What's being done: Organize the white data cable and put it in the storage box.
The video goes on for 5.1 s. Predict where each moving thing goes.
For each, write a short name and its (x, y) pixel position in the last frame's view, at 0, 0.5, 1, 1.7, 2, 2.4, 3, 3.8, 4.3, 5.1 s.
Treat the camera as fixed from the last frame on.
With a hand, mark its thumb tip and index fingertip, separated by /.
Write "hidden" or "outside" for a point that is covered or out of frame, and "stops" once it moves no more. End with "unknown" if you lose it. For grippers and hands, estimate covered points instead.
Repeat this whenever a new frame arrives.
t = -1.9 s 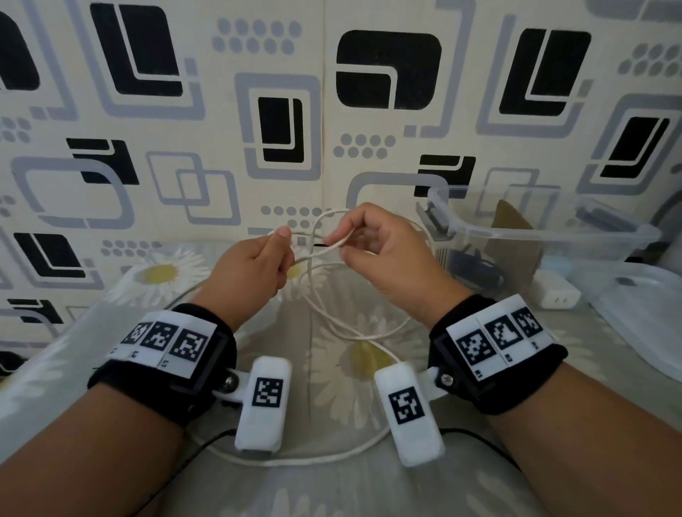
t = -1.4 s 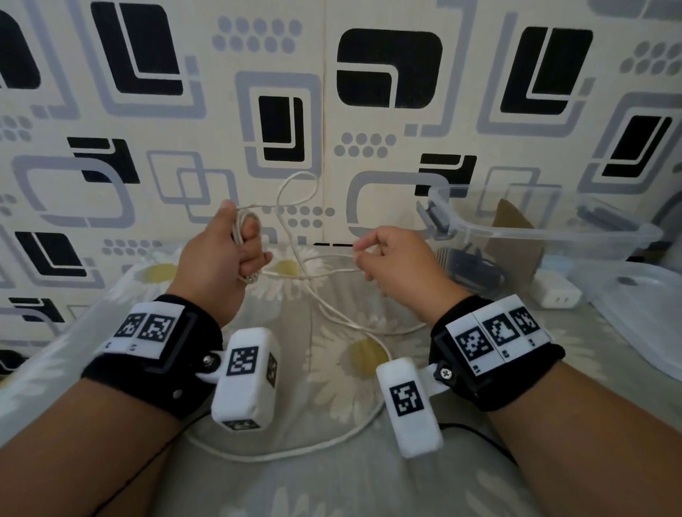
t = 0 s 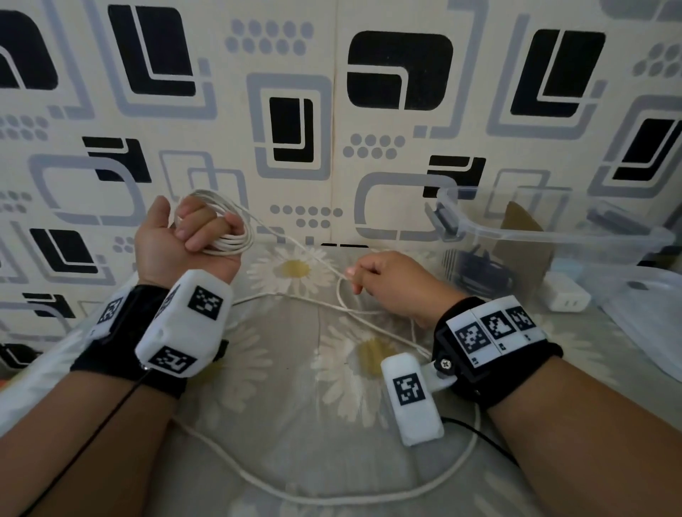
white data cable: (243, 240) (247, 237) (264, 261) (306, 244) (317, 271) (323, 265) (320, 260) (313, 260) (310, 273) (276, 244)
left hand: (173, 197)/(182, 218) (184, 201)/(180, 217) (246, 204)/(244, 208) (319, 252)/(322, 261) (329, 243)/(331, 288) (331, 254)/(317, 298) (274, 212)/(283, 261) (192, 199)/(218, 222) (174, 199)/(205, 221) (245, 194)/(261, 235)
right hand: (345, 266)/(353, 293) (340, 276)/(348, 300) (323, 312)/(327, 314) (320, 297)/(316, 293) (328, 268)/(335, 270) (350, 260)/(344, 254) (347, 257)/(345, 259) (335, 285)/(349, 249) (359, 305)/(363, 295) (346, 269)/(348, 236)

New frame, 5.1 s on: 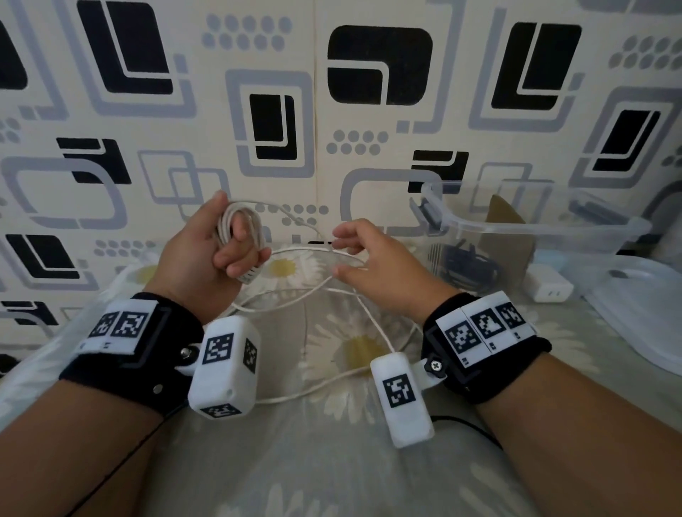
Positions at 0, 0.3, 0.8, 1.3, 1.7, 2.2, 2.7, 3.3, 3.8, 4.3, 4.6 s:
white data cable: (259, 243) (270, 246) (252, 247) (258, 265) (257, 262) (267, 267) (291, 261) (283, 264) (237, 269) (252, 265) (259, 265)
left hand: (225, 193)/(241, 235) (241, 195)/(246, 236) (185, 187)/(206, 212) (256, 218)/(271, 225) (226, 210)/(238, 204) (272, 227)/(291, 229) (316, 261)/(305, 296) (215, 213)/(223, 229) (220, 203)/(225, 229) (224, 198)/(229, 216) (226, 200)/(232, 216)
right hand: (331, 266)/(332, 233) (316, 279)/(321, 243) (316, 293)/(294, 287) (311, 298)/(294, 292) (308, 316)/(285, 301) (307, 305)/(288, 291) (305, 277)/(299, 267) (327, 266)/(322, 263) (340, 260)/(313, 254) (289, 336)/(279, 266) (279, 336)/(267, 277)

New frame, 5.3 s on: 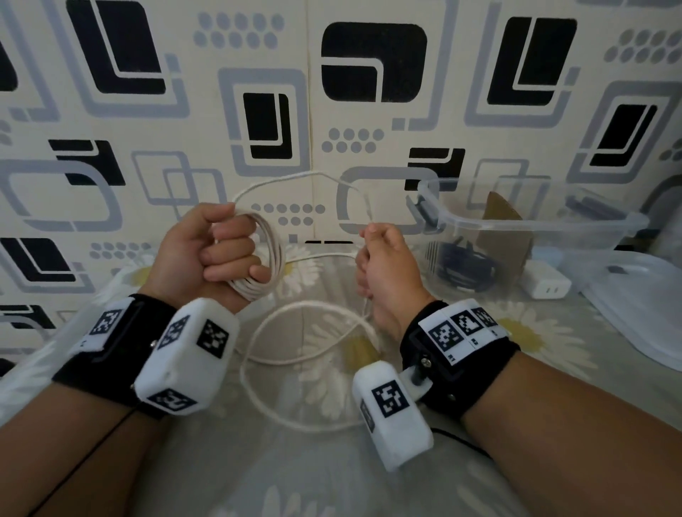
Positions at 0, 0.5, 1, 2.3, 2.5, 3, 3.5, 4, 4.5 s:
white data cable: (276, 261) (239, 246) (236, 256) (293, 269) (297, 261) (272, 250) (282, 254) (288, 269) (291, 251)
left hand: (250, 215)/(246, 237) (192, 189)/(180, 217) (186, 196)/(191, 211) (314, 263)/(297, 294) (266, 221)/(264, 262) (199, 200)/(214, 232) (234, 211)/(241, 244) (254, 228)/(254, 263) (260, 213)/(275, 249)
right hand: (369, 224)/(356, 235) (322, 271)/(313, 284) (286, 300)/(278, 302) (307, 257)/(324, 246) (294, 271)/(328, 232) (327, 232)/(337, 263) (353, 219)/(341, 246) (345, 221)/(318, 253) (333, 265)/(328, 253)

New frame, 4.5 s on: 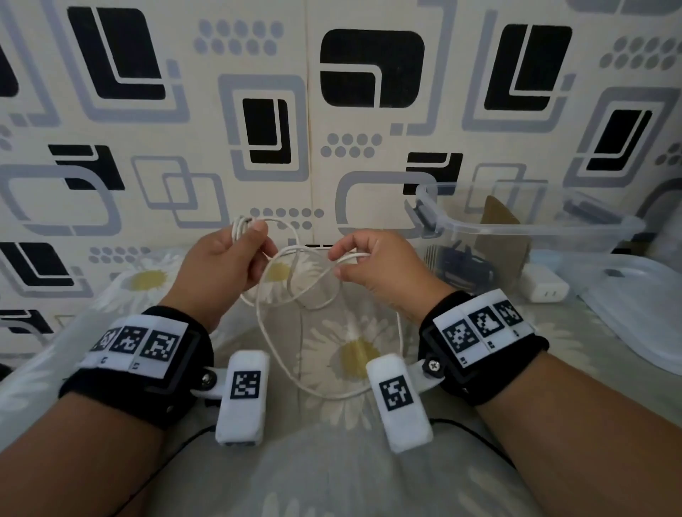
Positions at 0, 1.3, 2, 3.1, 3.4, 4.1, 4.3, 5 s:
white data cable: (290, 256) (281, 261) (229, 259) (284, 263) (287, 264) (240, 256) (228, 246) (257, 267)
left hand: (259, 218)/(273, 254) (233, 214)/(258, 237) (179, 195)/(195, 204) (274, 227)/(276, 271) (269, 216)/(271, 252) (181, 201)/(192, 215) (162, 202)/(177, 209) (239, 209)/(257, 222)
right hand: (332, 269)/(327, 257) (329, 288)/(336, 273) (350, 283)/(347, 288) (352, 227)/(351, 240) (323, 255)/(328, 265) (314, 289)/(312, 281) (313, 284)/(311, 280) (295, 295)/(282, 285)

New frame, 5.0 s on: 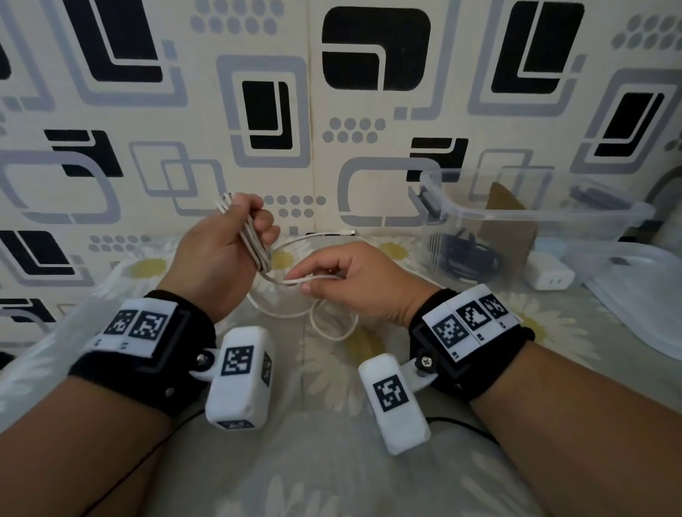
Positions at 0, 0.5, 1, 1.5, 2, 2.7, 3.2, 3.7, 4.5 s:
white data cable: (259, 254) (285, 238) (302, 266) (313, 270) (310, 275) (280, 244) (248, 229) (282, 238) (266, 233)
left hand: (240, 195)/(259, 207) (304, 231)/(296, 275) (332, 274)/(311, 298) (289, 204)/(294, 270) (294, 217)/(305, 256) (220, 176)/(221, 221) (166, 177)/(178, 216) (222, 179)/(226, 223) (195, 179)/(209, 204)
right hand: (298, 282)/(284, 272) (316, 284)/(309, 259) (309, 261)/(328, 243) (314, 231)/(301, 248) (308, 236)/(319, 266) (312, 264)/(307, 264) (369, 232)/(363, 252) (331, 221)/(322, 189) (313, 286)/(299, 259)

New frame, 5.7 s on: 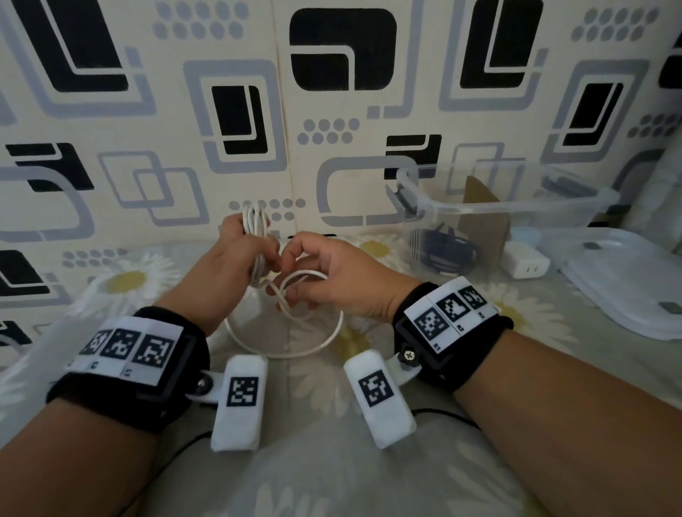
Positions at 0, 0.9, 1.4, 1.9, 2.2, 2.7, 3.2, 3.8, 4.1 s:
white data cable: (261, 267) (260, 246) (226, 230) (182, 242) (229, 226) (228, 224) (262, 243) (245, 250) (219, 245)
left hand: (271, 241)/(269, 226) (284, 245)/(272, 248) (203, 204)/(202, 221) (154, 211)/(157, 233) (219, 208)/(219, 226) (235, 222)/(239, 241) (223, 201)/(231, 229) (237, 223)/(232, 248) (207, 211)/(206, 240)
right hand: (287, 296)/(283, 272) (338, 214)/(331, 211) (336, 217)/(323, 228) (344, 216)/(335, 240) (327, 257)/(320, 227) (325, 208)/(325, 217) (335, 224)/(330, 236) (292, 243)/(279, 226) (272, 305)/(271, 239)

